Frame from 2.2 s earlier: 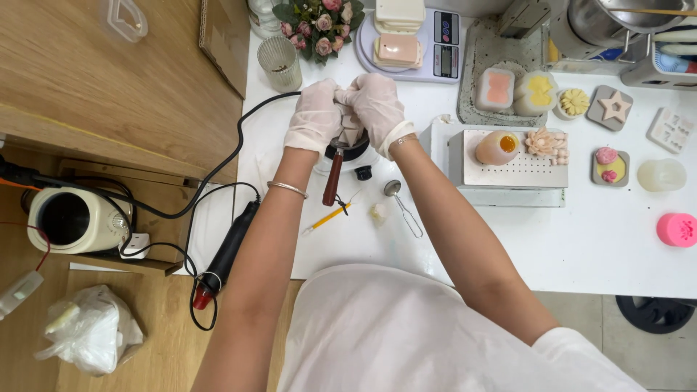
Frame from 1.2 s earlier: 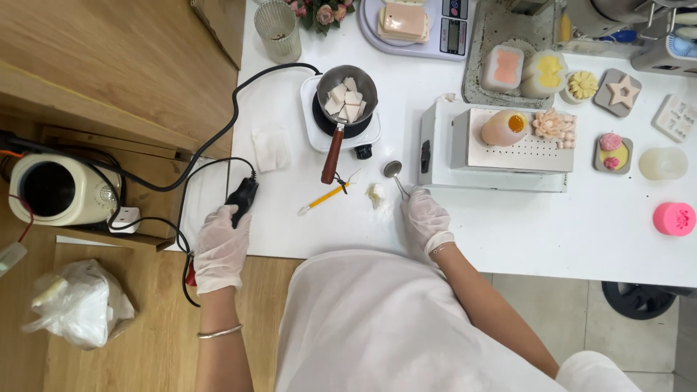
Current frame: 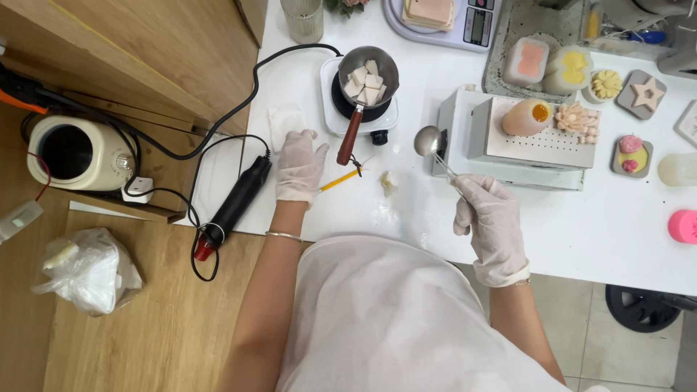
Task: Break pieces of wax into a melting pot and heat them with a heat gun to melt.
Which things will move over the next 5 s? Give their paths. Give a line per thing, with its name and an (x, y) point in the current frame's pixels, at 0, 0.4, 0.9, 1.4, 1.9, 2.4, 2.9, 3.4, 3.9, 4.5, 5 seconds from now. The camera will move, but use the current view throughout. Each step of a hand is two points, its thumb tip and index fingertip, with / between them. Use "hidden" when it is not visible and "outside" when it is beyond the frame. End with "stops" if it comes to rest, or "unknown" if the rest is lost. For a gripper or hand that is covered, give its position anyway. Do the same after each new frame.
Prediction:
metal spoon with wire handle: (442, 162) (440, 165) (386, 151) (421, 186) (455, 211) (472, 198) (465, 198) (464, 188) (487, 146) (513, 162) (517, 246)
white tissue: (285, 123) (294, 128) (380, 158) (403, 181) (410, 201) (449, 184) (437, 203) (441, 199) (471, 129) (473, 160) (315, 125)
left hand: (325, 145)/(312, 133) (292, 122)/(292, 122) (388, 147)/(359, 119) (410, 171)/(387, 121) (404, 192)/(403, 150) (456, 191)/(462, 172) (444, 200)/(468, 181) (446, 192)/(436, 189) (458, 105)/(458, 110) (483, 142)/(446, 144) (310, 119)/(317, 122)
right hand: (459, 180)/(456, 187) (461, 180)/(455, 189) (405, 184)/(405, 170) (445, 209)/(441, 199) (488, 225)/(480, 221) (506, 212)/(497, 200) (497, 205)/(493, 197) (500, 208)/(482, 194) (500, 176)/(511, 172) (543, 192)/(545, 176) (541, 250)/(551, 252)

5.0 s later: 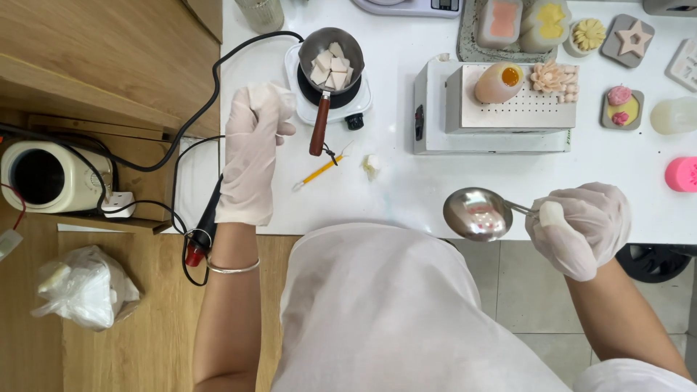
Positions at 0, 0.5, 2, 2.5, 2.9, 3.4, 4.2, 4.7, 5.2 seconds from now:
metal spoon with wire handle: (503, 210) (481, 219) (363, 56) (355, 60) stops
white tissue: (272, 99) (288, 133) (288, 149) (288, 149) (288, 149) (288, 149) (288, 149) (288, 149) hidden
black heat gun with red nozzle: (206, 223) (206, 223) (210, 198) (205, 203) (191, 220) (140, 238) outside outside outside
left hand: (270, 94)/(280, 98) (282, 138)/(281, 137) (243, 206)/(202, 194) (262, 170)/(231, 155) (247, 188)/(236, 171) (280, 190)/(282, 163) outside outside outside
right hand: (529, 212)/(538, 213) (501, 199)/(511, 211) (361, 85)/(375, 49) (402, 107)/(412, 78) (399, 122)/(397, 107) (402, 130)/(396, 122) (391, 136)/(381, 133) (407, 135)/(398, 131) (363, 107)/(373, 68)

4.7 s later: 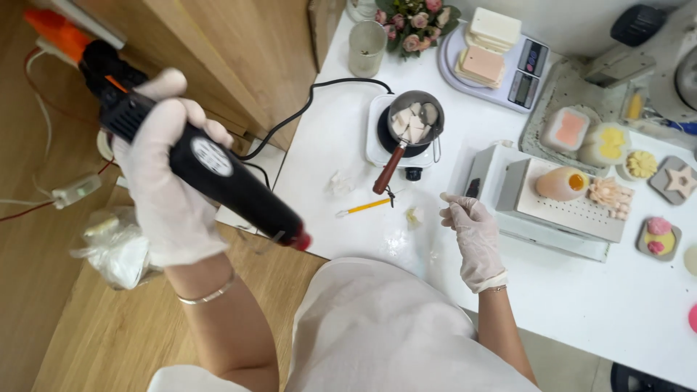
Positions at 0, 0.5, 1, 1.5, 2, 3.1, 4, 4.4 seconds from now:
metal spoon with wire handle: (433, 130) (433, 130) (428, 115) (430, 109) (428, 109) (421, 115) (427, 107) (433, 107)
black heat gun with red nozzle: (207, 166) (372, 73) (381, 75) (382, 77) (384, 78) (384, 76) (386, 74) (390, 78)
left hand: (174, 104)/(171, 82) (375, 29)/(367, 28) (393, 37)/(379, 27) (400, 41)/(386, 27) (401, 42)/(387, 28) (396, 38)/(383, 26) (398, 34)/(386, 19) (403, 41)/(390, 25)
right hand: (455, 206)/(446, 200) (425, 171)/(442, 142) (422, 120)/(428, 106) (439, 115)/(433, 104) (434, 125)/(431, 109) (424, 131)/(422, 117) (432, 124)/(427, 112) (439, 122)/(433, 113)

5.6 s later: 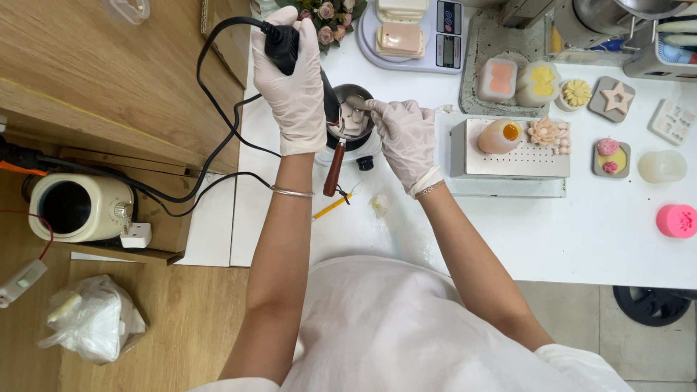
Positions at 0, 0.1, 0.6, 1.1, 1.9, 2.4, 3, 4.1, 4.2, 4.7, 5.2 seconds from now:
metal spoon with wire handle: (364, 105) (360, 109) (365, 107) (369, 104) (371, 104) (376, 101) (381, 94) (360, 108) (360, 107) (369, 109) (375, 106)
black heat gun with red nozzle: (305, 74) (306, 74) (308, 74) (323, 79) (315, 77) (310, 70) (314, 77) (307, 81) stops
left hand: (310, 28)/(298, 19) (311, 27)/(298, 16) (313, 28)/(298, 15) (329, 35)/(317, 21) (320, 31)/(304, 18) (314, 24)/(300, 14) (314, 34)/(297, 22) (302, 37)/(287, 32) stops
right hand: (374, 118)/(368, 108) (372, 119)/(366, 110) (376, 115)/(372, 106) (380, 112)/(376, 103) (382, 113)/(377, 102) (389, 113)/(382, 100) (393, 106)/(386, 96) (374, 118)/(364, 108) (376, 116)/(365, 108) (381, 113)/(375, 109) (391, 122)/(379, 100)

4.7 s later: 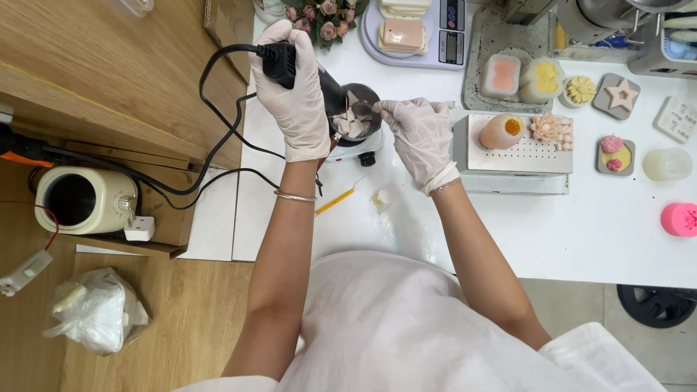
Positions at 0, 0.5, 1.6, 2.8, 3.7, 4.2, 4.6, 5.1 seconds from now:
right hand: (383, 113)/(377, 109) (393, 123)/(381, 100) (387, 119)/(376, 99) (382, 115)/(376, 105) (398, 103)/(386, 110) (398, 105)/(387, 108) (378, 112)/(374, 108) (384, 109)/(382, 110)

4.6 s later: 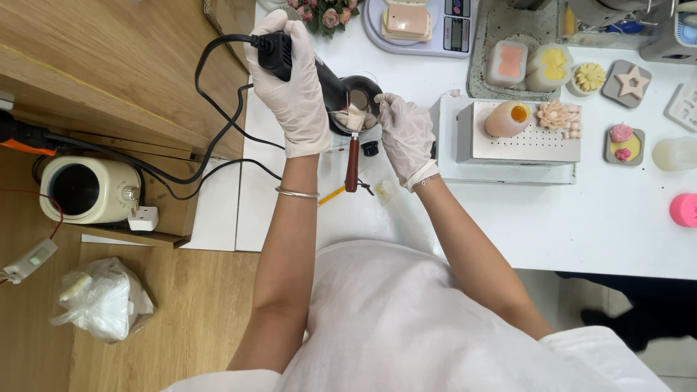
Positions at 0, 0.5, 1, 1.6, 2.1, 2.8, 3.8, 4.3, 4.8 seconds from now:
metal spoon with wire handle: (368, 100) (374, 108) (376, 98) (364, 103) (368, 118) (368, 118) (368, 118) (362, 116) (364, 105)
black heat gun with red nozzle: (309, 74) (308, 74) (306, 76) (307, 79) (304, 81) stops
left hand: (298, 29)/(282, 19) (296, 31)/(282, 21) (291, 30)/(279, 22) (294, 33)/(280, 24) (290, 37)/(273, 26) (284, 40)/(268, 31) (289, 38)/(274, 29) (291, 41)/(277, 31) (293, 41)/(284, 40)
right hand: (381, 104)/(377, 100) (387, 102)/(385, 102) (399, 97)/(392, 95) (383, 112)/(381, 101) (393, 147)/(394, 148) (375, 149)/(368, 155) (376, 151)/(361, 161) (352, 131)/(369, 122) (366, 102)/(366, 92)

